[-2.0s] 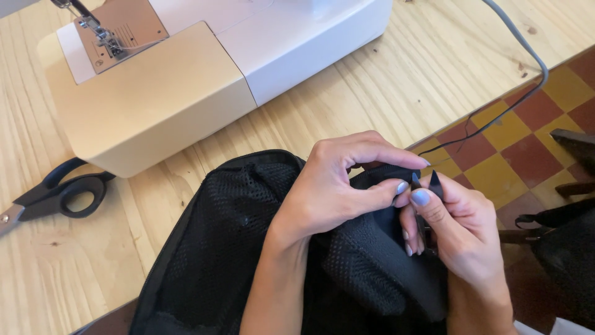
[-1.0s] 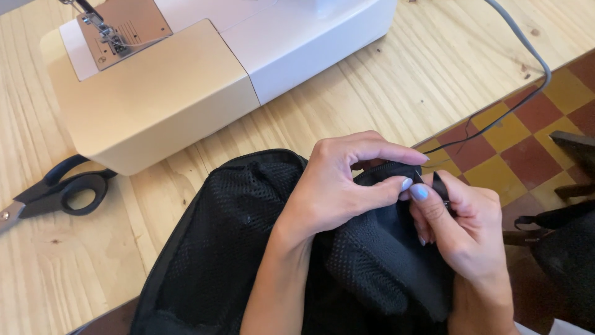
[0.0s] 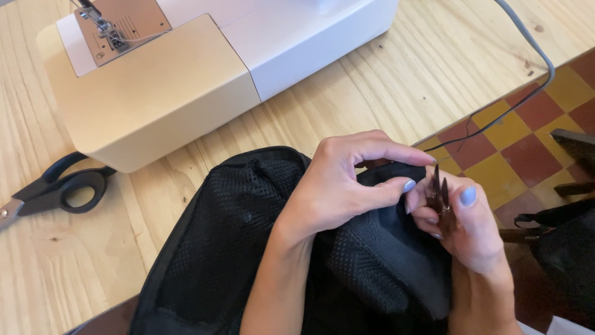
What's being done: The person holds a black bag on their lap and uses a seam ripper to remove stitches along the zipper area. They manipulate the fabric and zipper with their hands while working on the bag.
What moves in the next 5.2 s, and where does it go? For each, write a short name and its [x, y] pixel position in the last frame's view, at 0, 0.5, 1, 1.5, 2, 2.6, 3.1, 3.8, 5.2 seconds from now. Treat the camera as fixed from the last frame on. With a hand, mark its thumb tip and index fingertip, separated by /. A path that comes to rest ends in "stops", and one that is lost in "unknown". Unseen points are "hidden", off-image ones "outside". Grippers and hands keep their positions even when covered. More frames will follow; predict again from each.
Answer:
small metal thread snips: [443, 207] [472, 205] [462, 203] [461, 202] [466, 216] [488, 184] [454, 215] [427, 219] [424, 215]
left hand: [407, 181]/[430, 160] [404, 177]/[427, 152] [402, 177]/[423, 153] [402, 175]/[422, 148] [402, 169]/[420, 143] [399, 171]/[421, 143] [393, 170]/[418, 142] [393, 169]/[421, 145] [387, 171]/[416, 148]
right hand: [465, 190]/[409, 207] [423, 175]/[433, 161] [427, 164]/[426, 164] [424, 161]/[424, 158] [422, 178]/[423, 179] [502, 174]/[455, 163] [457, 180]/[416, 222] [413, 176]/[388, 223] [408, 177]/[390, 222]

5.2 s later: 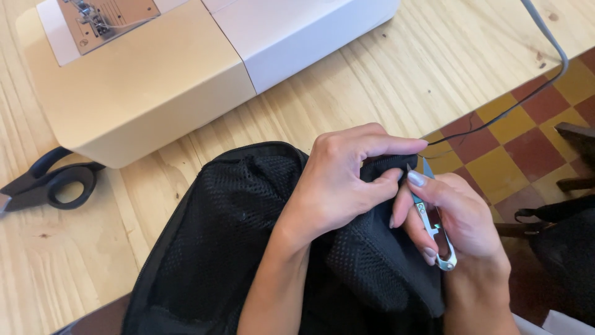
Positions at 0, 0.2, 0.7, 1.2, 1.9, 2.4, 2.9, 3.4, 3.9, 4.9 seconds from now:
small metal thread snips: [430, 217] [419, 214] [421, 213] [426, 213] [429, 220] [427, 215] [429, 210] [428, 206] [465, 202] [487, 204]
left hand: [391, 170]/[423, 147] [393, 172]/[424, 146] [397, 171]/[422, 148] [396, 183]/[426, 162] [399, 175]/[426, 156] [399, 178]/[426, 156] [396, 176]/[428, 153] [399, 172]/[428, 148] [406, 171]/[425, 143] [407, 174]/[429, 144]
right hand: [413, 176]/[393, 223] [411, 173]/[382, 211] [410, 178]/[383, 214] [412, 188]/[390, 218] [417, 191]/[388, 228] [415, 184]/[390, 218] [434, 185]/[398, 213] [426, 174]/[411, 216] [423, 164]/[430, 154] [439, 161]/[441, 149]

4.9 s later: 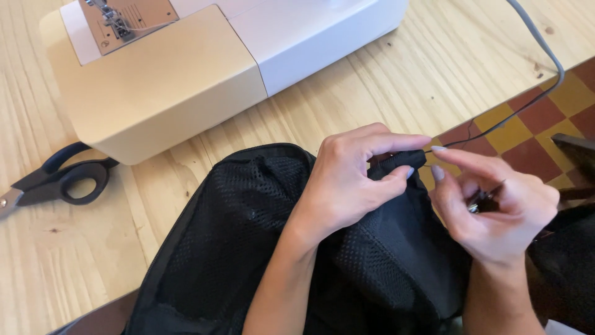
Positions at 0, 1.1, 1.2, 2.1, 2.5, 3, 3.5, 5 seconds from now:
black mesh zippered bag: [326, 250] [321, 250] [320, 251] [319, 280] [330, 298] [332, 300] [327, 291] [330, 299]
small metal thread snips: [483, 200] [476, 179] [479, 182] [513, 215] [520, 234] [524, 233] [514, 240] [506, 217]
left hand: [407, 171]/[428, 142] [418, 172]/[419, 145] [418, 168]/[409, 152] [438, 205]/[443, 212] [469, 248]/[452, 244] [468, 253]/[453, 270] [479, 226]/[451, 220] [442, 217]/[439, 204]
right hand: [437, 160]/[439, 148] [443, 163]/[437, 159] [445, 166]/[437, 155] [474, 193]/[462, 189] [475, 219]/[461, 214] [483, 214]/[468, 208] [467, 220]/[459, 211] [471, 193]/[460, 191]

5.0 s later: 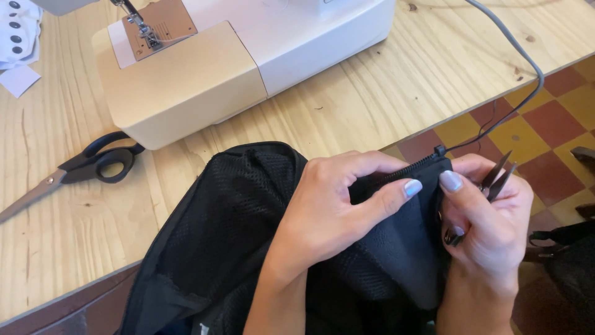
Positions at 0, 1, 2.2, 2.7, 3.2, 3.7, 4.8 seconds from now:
black mesh zippered bag: [321, 265] [333, 271] [297, 252] [296, 253] [296, 252] [295, 257] [303, 258]
small metal thread snips: [481, 197] [487, 199] [479, 223] [451, 227] [450, 228] [434, 225] [453, 242]
left hand: [412, 186]/[414, 179] [414, 187]/[414, 192] [418, 171]/[415, 183] [424, 176]/[420, 185] [424, 179]/[418, 189] [422, 179]/[416, 199] [427, 188]/[422, 202]
right hand: [449, 176]/[441, 176] [458, 187]/[442, 174] [489, 190]/[470, 200] [436, 194]/[432, 219] [434, 196]/[433, 224] [430, 200]/[420, 219] [447, 211]/[424, 221]

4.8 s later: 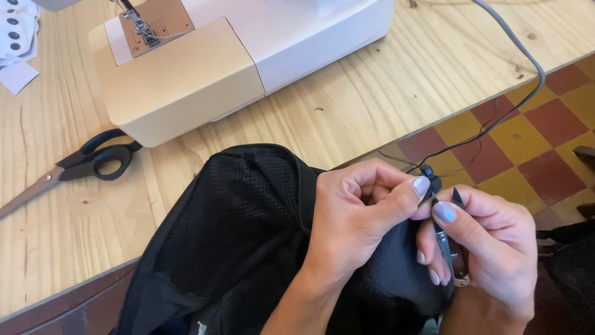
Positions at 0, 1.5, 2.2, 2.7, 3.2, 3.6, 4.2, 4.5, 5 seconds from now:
left hand: [423, 185]/[417, 200] [425, 185]/[417, 197] [427, 185]/[419, 201] [423, 187]/[413, 198] [423, 185]/[415, 199] [427, 186]/[418, 203] [425, 187]/[417, 206] [433, 192]/[426, 209] [433, 192]/[425, 207]
right hand: [443, 209]/[420, 218] [441, 203]/[434, 230] [438, 205]/[430, 220] [436, 204]/[426, 222] [439, 206]/[425, 221] [436, 206]/[425, 226] [436, 210]/[426, 229] [443, 211]/[433, 233] [441, 212]/[425, 225]

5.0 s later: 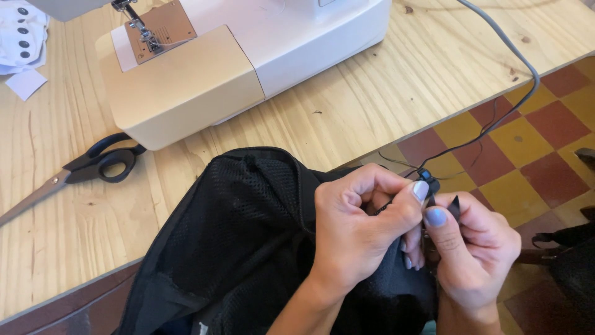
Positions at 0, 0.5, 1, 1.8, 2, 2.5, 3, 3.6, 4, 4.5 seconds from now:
small metal thread snips: [435, 233] [461, 217] [475, 220] [484, 219] [498, 216] [481, 209] [475, 200] [481, 232] [460, 237] [459, 239]
left hand: [424, 189]/[417, 205] [417, 186]/[410, 202] [416, 188]/[411, 203] [411, 183]/[405, 201] [411, 180]/[405, 199] [418, 183]/[414, 197] [413, 183]/[413, 195] [420, 195]/[419, 194] [424, 188]/[425, 219] [425, 191]/[433, 209]
right hand: [434, 210]/[419, 223] [463, 201]/[446, 201] [443, 182]/[442, 175] [457, 171]/[450, 176] [466, 178]/[460, 172] [445, 187]/[439, 184] [449, 186]/[439, 178] [493, 206]/[486, 198] [448, 213]/[441, 209] [445, 219]/[437, 213]

